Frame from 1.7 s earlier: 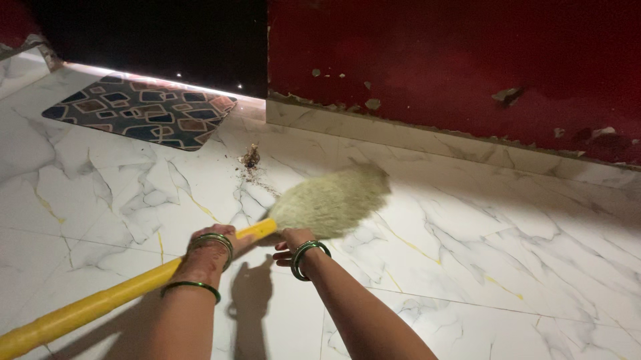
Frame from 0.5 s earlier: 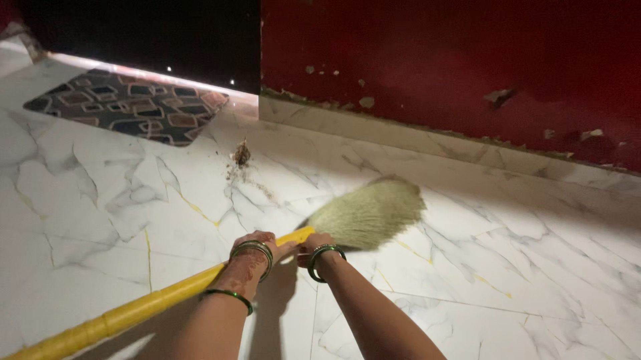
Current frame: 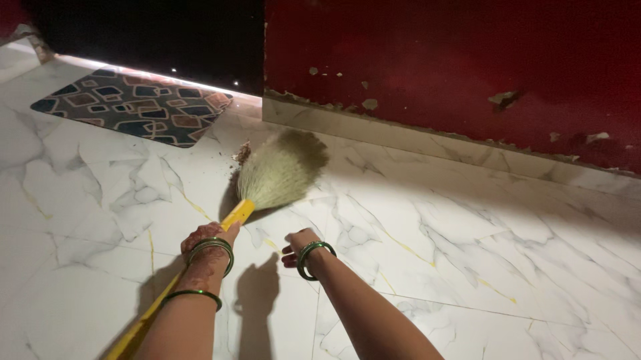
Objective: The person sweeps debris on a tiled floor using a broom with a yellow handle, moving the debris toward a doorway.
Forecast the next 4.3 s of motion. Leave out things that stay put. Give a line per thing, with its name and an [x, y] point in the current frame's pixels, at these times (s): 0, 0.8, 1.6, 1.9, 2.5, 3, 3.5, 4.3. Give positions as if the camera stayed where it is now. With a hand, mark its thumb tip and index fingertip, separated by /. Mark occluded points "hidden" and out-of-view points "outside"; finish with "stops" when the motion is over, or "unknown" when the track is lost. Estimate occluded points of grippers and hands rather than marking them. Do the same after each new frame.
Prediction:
grass broom with yellow handle: [240, 212] [362, 189] [468, 250] [447, 252] [354, 214] [333, 202] [388, 204] [330, 205]
left hand: [240, 223]/[222, 234] [329, 199]/[324, 208] [423, 249]/[422, 244] [422, 251]/[414, 255] [354, 222]/[348, 236] [338, 210]/[328, 217] [376, 211]/[362, 223] [325, 212]/[328, 228]
right hand: [288, 235]/[290, 239] [344, 194]/[347, 198] [454, 243]/[459, 260] [424, 251]/[445, 264] [345, 225]/[357, 232] [329, 228]/[339, 219] [367, 212]/[386, 217] [314, 219]/[333, 217]

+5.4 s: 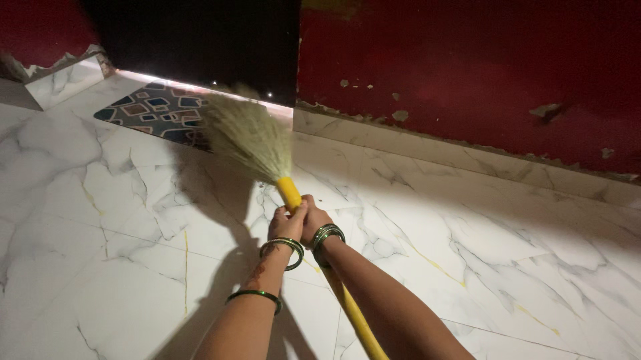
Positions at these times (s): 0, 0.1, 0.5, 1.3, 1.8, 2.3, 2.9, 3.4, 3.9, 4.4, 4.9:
grass broom with yellow handle: [288, 191] [277, 191] [231, 246] [270, 208] [300, 205] [337, 234] [339, 190] [394, 248] [365, 199] [336, 173] [317, 223]
left hand: [307, 202]/[289, 208] [294, 196]/[277, 208] [236, 238]/[254, 251] [285, 216]/[292, 228] [328, 204]/[325, 218] [363, 232]/[371, 242] [368, 205]/[357, 207] [437, 260]/[433, 263] [397, 238]/[375, 220] [343, 203]/[346, 203] [339, 221]/[345, 240]
right hand: [287, 222]/[301, 201] [281, 223]/[291, 199] [271, 267]/[249, 235] [286, 225]/[281, 205] [317, 223]/[317, 199] [361, 241]/[371, 239] [362, 206]/[371, 202] [418, 253]/[433, 250] [372, 213]/[388, 210] [340, 189]/[361, 190] [338, 230]/[349, 230]

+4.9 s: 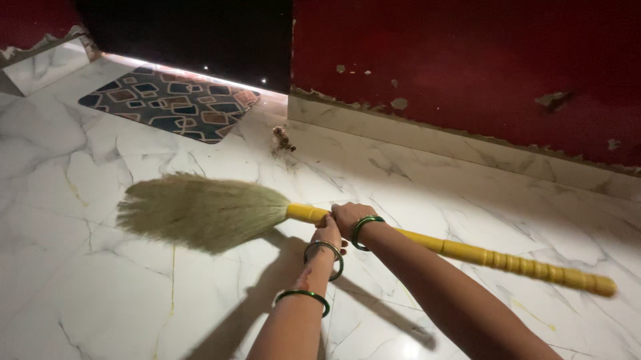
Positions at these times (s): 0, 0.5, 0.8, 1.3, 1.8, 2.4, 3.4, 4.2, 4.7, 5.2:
grass broom with yellow handle: [306, 214] [326, 155] [274, 162] [113, 235] [117, 239] [159, 179] [78, 236] [9, 240] outside [20, 219]
left hand: [329, 212]/[336, 230] [325, 187]/[332, 205] [288, 164]/[299, 183] [124, 225]/[172, 227] [142, 233]/[155, 245] [166, 215]/[181, 216] [80, 254]/[124, 249] [70, 259]/[115, 254] [31, 339]/[75, 317] [46, 284]/[88, 268]
right hand: [328, 220]/[339, 220] [331, 171]/[354, 168] [296, 180]/[310, 178] [197, 237]/[202, 218] [171, 250]/[190, 237] [197, 206]/[223, 202] [151, 257]/[133, 235] [101, 274]/[88, 241] [37, 300]/outside [67, 262]/[54, 223]

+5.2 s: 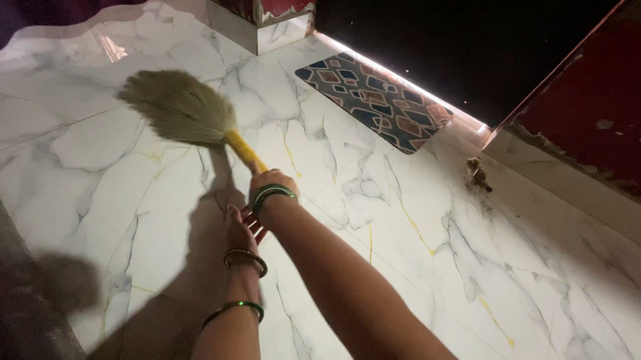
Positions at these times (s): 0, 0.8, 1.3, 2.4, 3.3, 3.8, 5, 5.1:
grass broom with yellow handle: [241, 148] [359, 164] [395, 165] [357, 192] [461, 190] [360, 227] [466, 203] [475, 200]
left hand: [232, 205]/[256, 204] [339, 178]/[353, 187] [384, 175]/[387, 187] [391, 204]/[391, 218] [462, 214]/[457, 220] [384, 217]/[382, 222] [425, 214]/[426, 225] [422, 211]/[424, 223]
right hand: [258, 198]/[258, 160] [380, 211]/[379, 182] [457, 224]/[452, 213] [401, 237]/[409, 228] [510, 242]/[522, 240] [431, 263]/[450, 254] [499, 246]/[514, 248] [512, 246]/[525, 249]

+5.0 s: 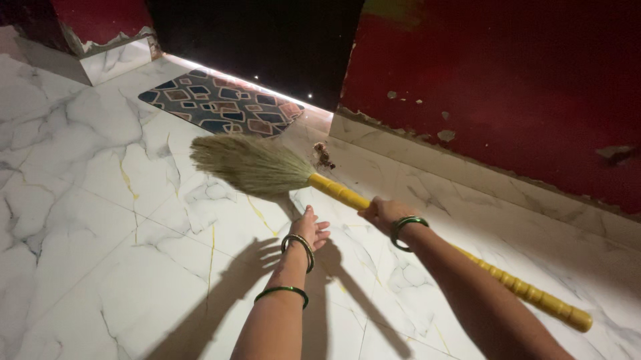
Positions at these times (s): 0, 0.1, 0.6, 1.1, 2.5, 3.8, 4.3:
grass broom with yellow handle: [329, 187] [333, 182] [280, 216] [288, 223] [327, 242] [368, 205] [371, 171]
left hand: [309, 207]/[317, 216] [306, 204]/[316, 215] [291, 205]/[309, 216] [295, 219]/[312, 235] [335, 232]/[355, 257] [349, 193]/[356, 212] [383, 170]/[382, 194]
right hand: [359, 214]/[374, 213] [366, 211]/[380, 211] [337, 235]/[354, 229] [316, 235]/[332, 231] [383, 251]/[378, 244] [409, 220]/[401, 214] [415, 206]/[413, 193]

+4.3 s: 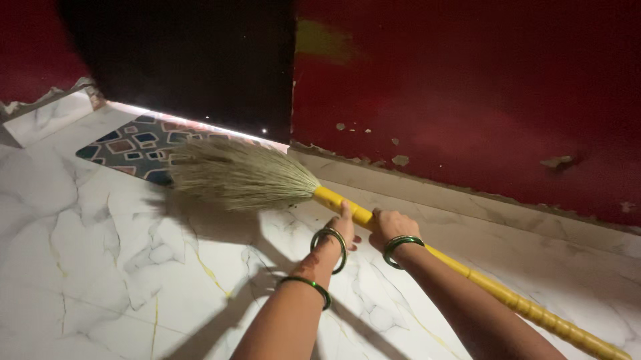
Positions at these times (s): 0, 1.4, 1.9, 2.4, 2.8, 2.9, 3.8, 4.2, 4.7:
grass broom with yellow handle: [335, 202] [56, 170] outside outside [33, 272] [56, 266] outside outside outside
left hand: [346, 200]/[349, 222] [96, 157]/[105, 180] [23, 244]/[37, 270] [15, 281]/[45, 291] [70, 272]/[84, 285] [88, 263]/[86, 286] [4, 285]/[5, 315] [25, 290]/outside outside
right hand: [379, 233]/[376, 220] [142, 171]/[148, 167] [72, 241]/[80, 236] [56, 279]/[73, 270] [84, 276]/[94, 267] [93, 268]/[104, 265] [18, 300]/[2, 278] [45, 274]/[34, 258] outside

